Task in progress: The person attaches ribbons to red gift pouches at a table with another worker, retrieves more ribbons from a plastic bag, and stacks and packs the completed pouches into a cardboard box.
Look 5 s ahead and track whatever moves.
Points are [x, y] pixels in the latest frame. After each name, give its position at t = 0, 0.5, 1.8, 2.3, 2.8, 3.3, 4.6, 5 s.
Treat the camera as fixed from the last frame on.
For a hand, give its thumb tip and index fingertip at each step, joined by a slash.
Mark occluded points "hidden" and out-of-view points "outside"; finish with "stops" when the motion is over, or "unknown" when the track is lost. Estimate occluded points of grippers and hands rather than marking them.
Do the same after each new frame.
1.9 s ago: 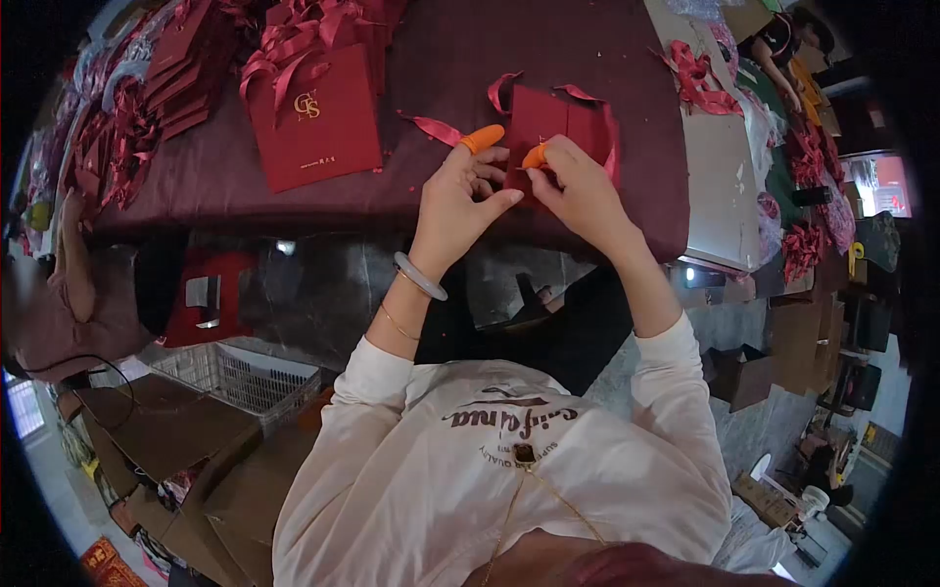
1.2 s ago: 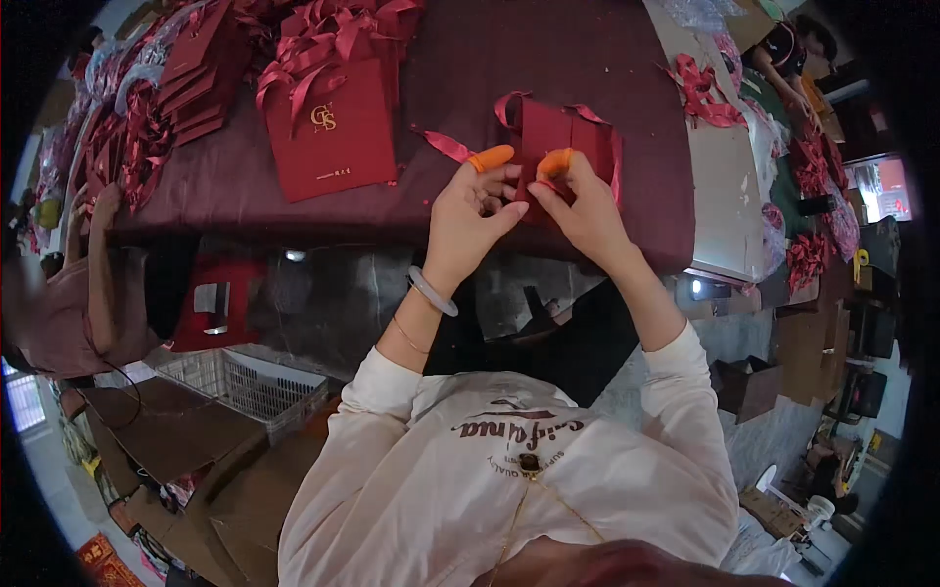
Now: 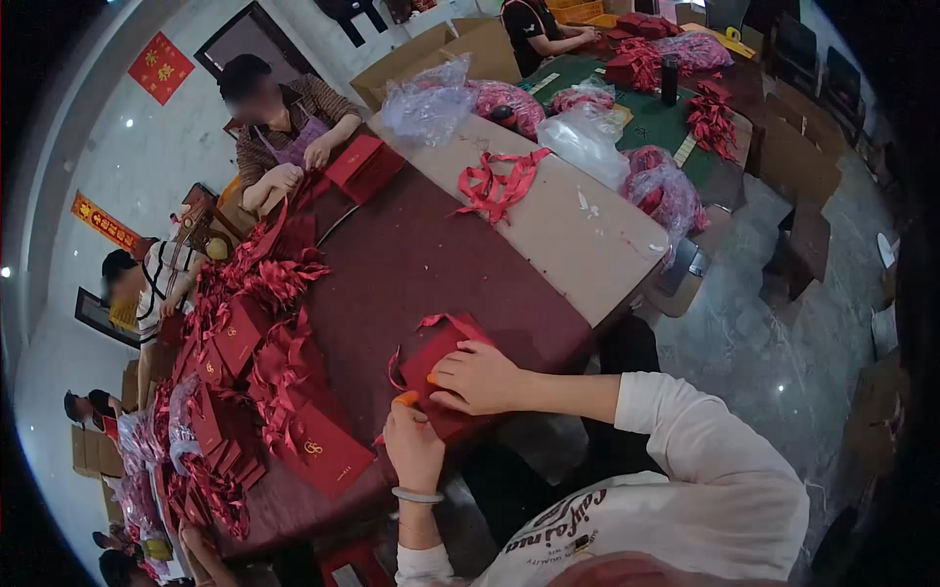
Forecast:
red satin ribbon handle: [385, 436] [400, 427] [478, 423] [473, 429] [473, 426] [466, 422] [476, 410] [465, 411]
left hand: [424, 427]/[414, 401] [394, 462]/[374, 436] [423, 383]/[409, 384] stops
right hand: [438, 398]/[437, 381] [442, 405]/[442, 384] [512, 377]/[487, 376] [492, 428]/[466, 426] [512, 430]/[496, 432] [508, 441]/[493, 443] [538, 355]/[512, 348] [476, 340]/[469, 351]

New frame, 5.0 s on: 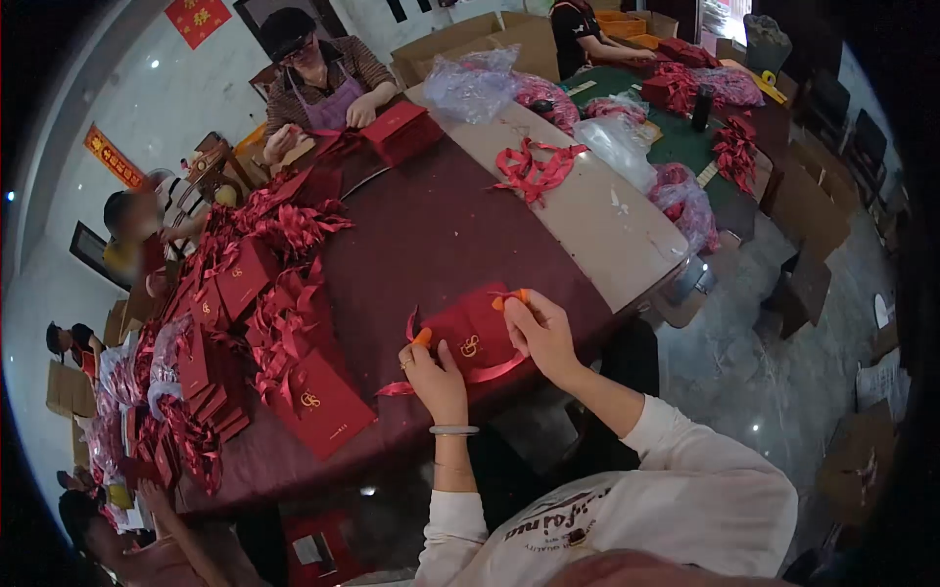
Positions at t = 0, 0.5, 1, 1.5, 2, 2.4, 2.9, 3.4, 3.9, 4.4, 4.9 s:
red satin ribbon handle: [493, 371] [481, 377] stops
left hand: [440, 344]/[426, 340] [440, 346]/[422, 336] [434, 346]/[416, 332] [434, 351]/[423, 335] [441, 351]/[429, 336] [446, 356]/[429, 334] stops
right hand: [512, 303]/[501, 313] [450, 331]/[451, 320] [453, 336]/[458, 328] [453, 343]/[456, 334] [451, 336]/[455, 324] [452, 328]/[455, 318] [446, 330]/[452, 318] [448, 331]/[451, 320] stops

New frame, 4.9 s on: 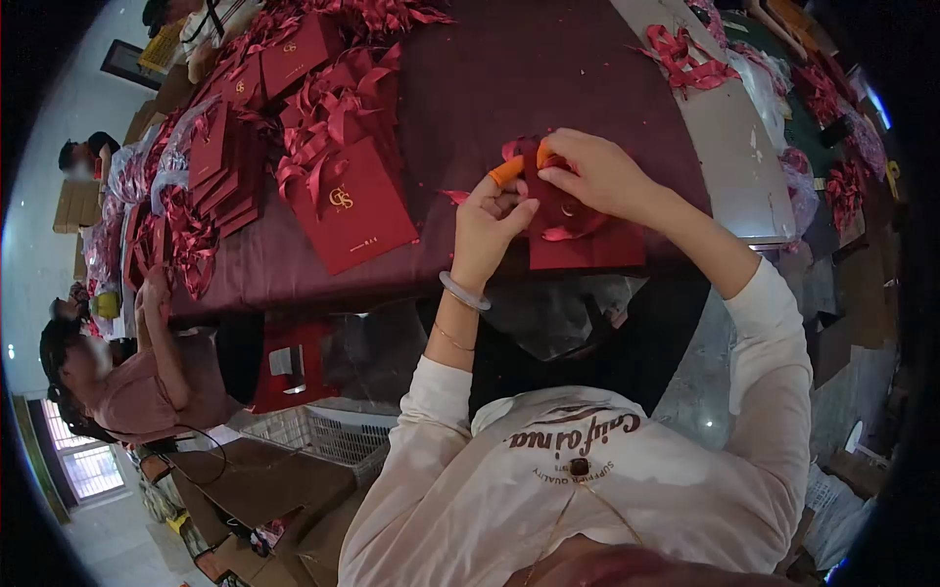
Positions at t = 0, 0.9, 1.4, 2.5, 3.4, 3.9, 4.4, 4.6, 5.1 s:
red gift pouch with gold logo: [582, 208] [585, 223] [583, 227] [580, 223] [350, 203] [350, 180] [398, 183] [496, 195] [501, 177]
red satin ribbon handle: [570, 232] [572, 193] [504, 205] [470, 223] hidden hidden hidden hidden hidden
stack of red gift pouches with ribbons: [345, 172] [345, 172] [345, 172] [345, 172] [350, 149] [332, 144] [375, 113] [541, 131] [570, 130]
left hand: [536, 205]/[523, 166] [515, 191]/[509, 180] [464, 225]/[446, 224] [540, 274]/[561, 254] [355, 220]/[296, 210] [329, 193]/[285, 186] [375, 172]/[269, 123] [492, 180]/[461, 71] [526, 177]/[527, 58]
right hand: [548, 172]/[550, 158] [597, 141]/[568, 145] [586, 146]/[560, 155] [569, 208]/[559, 161] [382, 63]/[418, 66] [331, 74]/[348, 76] [437, 88]/[430, 88] [648, 90]/[623, 67] [684, 70]/[658, 66]

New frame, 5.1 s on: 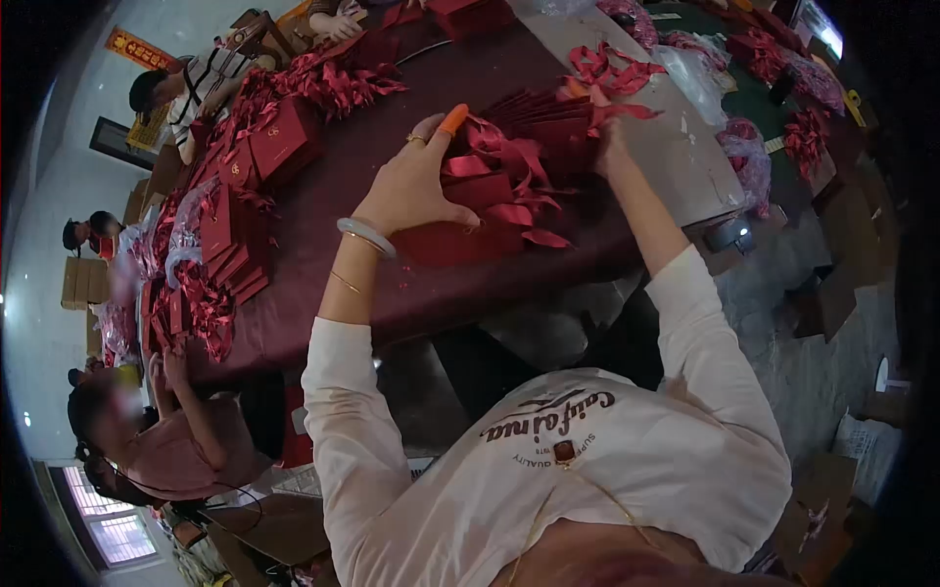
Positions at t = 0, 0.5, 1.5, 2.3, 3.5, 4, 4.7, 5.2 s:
red gift pouch with gold logo: [458, 220] [463, 227] [464, 218] [469, 214] [460, 234] [276, 217] [261, 212] [264, 213]
stack of red gift pouches with ribbons: [507, 169] [462, 180] [460, 166] [462, 181] [454, 218] [287, 213] [277, 210] [278, 214]
left hand: [472, 217]/[455, 122] [437, 233]/[341, 164] [456, 223]/[396, 175] [447, 219]/[420, 195] [444, 236]/[420, 207] [265, 224]/[285, 222] [252, 210]/[267, 227] [259, 220]/[270, 231]
right hand: [596, 87]/[576, 89] [506, 88]/[473, 109] [542, 93]/[500, 100] [587, 99]/[544, 97] [499, 105]/[453, 116] [454, 168]/[454, 156] [386, 171]/[385, 169] [304, 208]/[305, 193]

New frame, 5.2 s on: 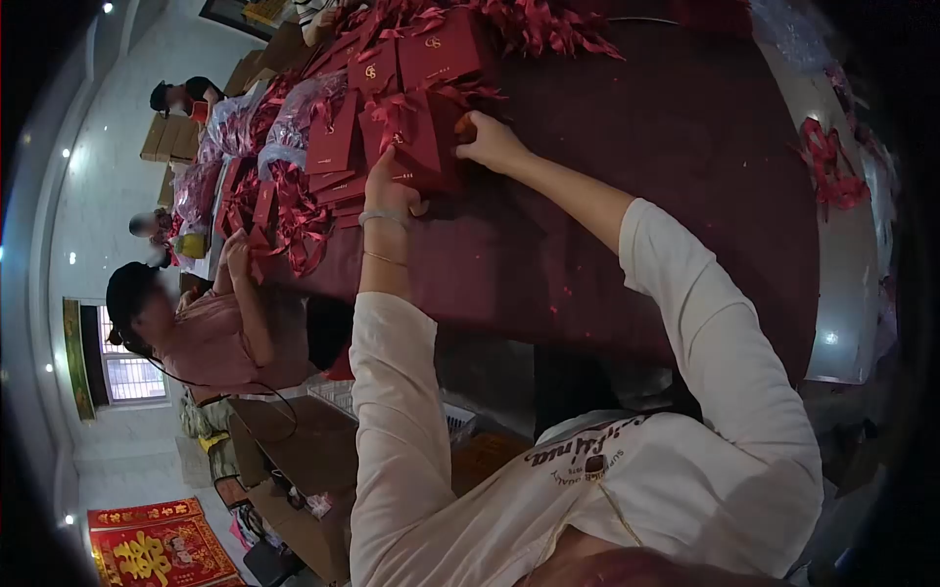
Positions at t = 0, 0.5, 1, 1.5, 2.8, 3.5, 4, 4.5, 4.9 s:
left hand: [392, 147]/[401, 161] [406, 161]/[399, 158] [392, 165]/[390, 169] [386, 164]/[387, 173] [398, 175]/[392, 164] [394, 173]/[409, 188] [372, 171]/[379, 193] [394, 173]/[384, 208] [398, 152]/[380, 192]
right hand: [456, 153]/[460, 133] [448, 151]/[456, 113] [438, 153]/[454, 119] [446, 152]/[452, 118] [440, 96]/[451, 87] [448, 87]/[435, 78] [409, 115]/[399, 102] [409, 115]/[410, 106] [390, 97]/[389, 84]

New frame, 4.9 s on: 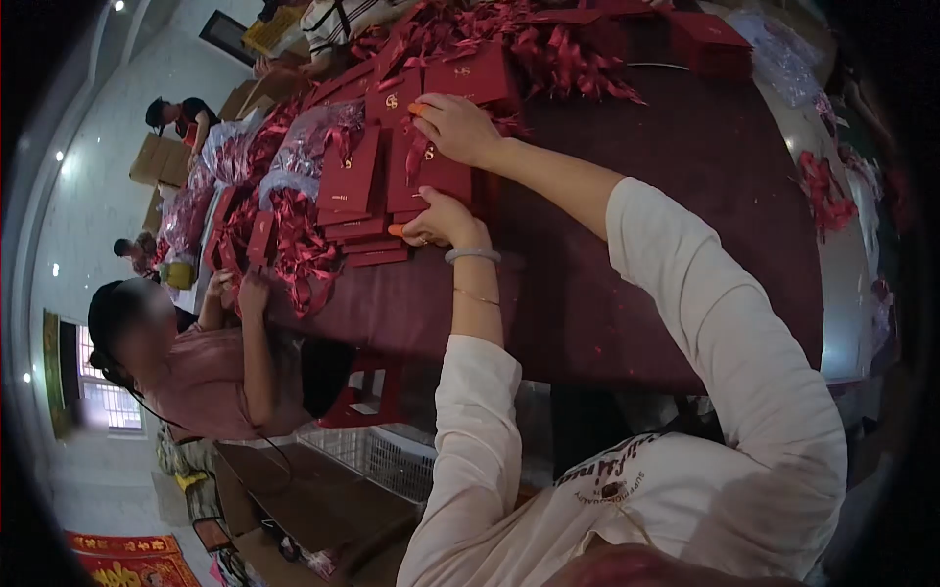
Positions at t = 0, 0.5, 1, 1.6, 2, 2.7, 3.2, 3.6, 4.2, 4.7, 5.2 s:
stack of red gift pouches with ribbons: [439, 170] [465, 178] stops
bunch of loose red ribbons: [822, 194] [822, 194] [832, 198] [821, 189] [822, 192] [772, 143] [861, 141] [827, 164] hidden hidden hidden
clear plastic bag of red ribbons: hidden [872, 327] [872, 327] [872, 315] hidden [884, 180] [855, 185] [863, 190] [846, 195] [854, 182] [868, 209]
left hand: [425, 187]/[401, 229] [640, 196]/[587, 172] [843, 236]/[828, 171] [826, 204]/[814, 169] [823, 202]/[812, 184] [771, 128]/[767, 126] unknown
right hand: [425, 127]/[422, 114] [814, 331]/[815, 311] [873, 372]/[887, 376] [895, 314]/[893, 311] unknown

